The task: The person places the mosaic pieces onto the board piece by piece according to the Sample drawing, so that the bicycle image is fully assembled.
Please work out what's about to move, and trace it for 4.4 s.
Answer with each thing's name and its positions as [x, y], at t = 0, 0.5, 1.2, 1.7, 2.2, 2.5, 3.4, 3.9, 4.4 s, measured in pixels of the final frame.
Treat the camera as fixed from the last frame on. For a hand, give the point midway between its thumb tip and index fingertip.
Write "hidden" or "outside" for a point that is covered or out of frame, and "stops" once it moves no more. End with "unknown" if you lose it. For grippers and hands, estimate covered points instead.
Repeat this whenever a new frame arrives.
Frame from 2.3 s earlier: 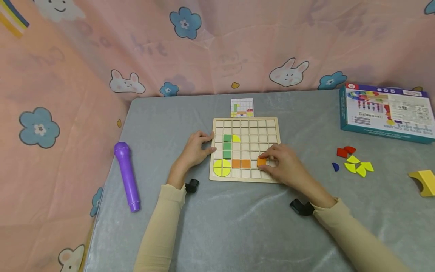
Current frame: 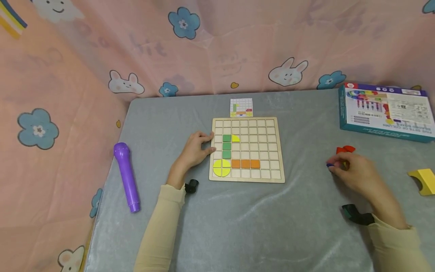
blue semicircle tile: [330, 165] [278, 161] [245, 170] stops
yellow quarter-circle tile: [352, 159] [352, 159] [352, 159] [352, 159] [352, 159] [352, 158] [340, 155] [286, 160] [265, 165]
right hand: [331, 165] [283, 162] [251, 172] [264, 165] [330, 156] [355, 157] [341, 154] [290, 160] [271, 164]

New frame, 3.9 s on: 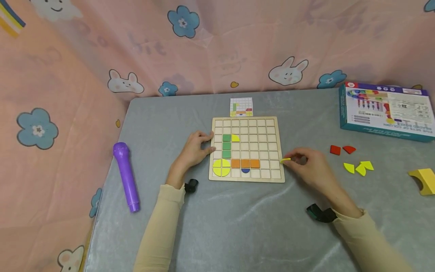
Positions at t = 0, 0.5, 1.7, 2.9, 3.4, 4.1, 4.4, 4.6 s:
yellow quarter-circle tile: [286, 159] [265, 165] stops
yellow quarter-circle tile: [367, 165] [367, 165] [366, 165] [308, 158] [285, 160] [274, 165] stops
right hand: [290, 160] [271, 163] [372, 163] [312, 155] [288, 160] [278, 160] [292, 162] [313, 164]

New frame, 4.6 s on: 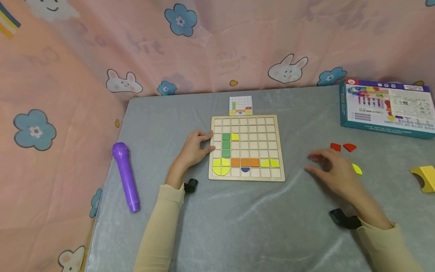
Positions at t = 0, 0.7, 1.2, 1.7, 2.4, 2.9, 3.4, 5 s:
yellow quarter-circle tile: [347, 166] [345, 164] [328, 159] [281, 166] [266, 171] stops
yellow quarter-circle tile: [358, 169] [358, 169] [358, 169] [358, 169] [358, 169] [358, 169] [358, 169] [275, 173]
right hand: [313, 162] [351, 165] [334, 160] [289, 166] [273, 167] [281, 169] [343, 165] [283, 169]

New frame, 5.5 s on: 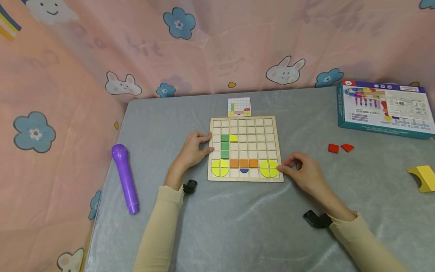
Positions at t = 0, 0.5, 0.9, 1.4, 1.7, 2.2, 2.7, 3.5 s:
red square tile: [333, 148] [333, 148] [331, 149] [295, 149] [278, 152] [273, 155] stops
right hand: [288, 166] [328, 148] [334, 148] [298, 149] [281, 152] [275, 154] [295, 149] [351, 146]

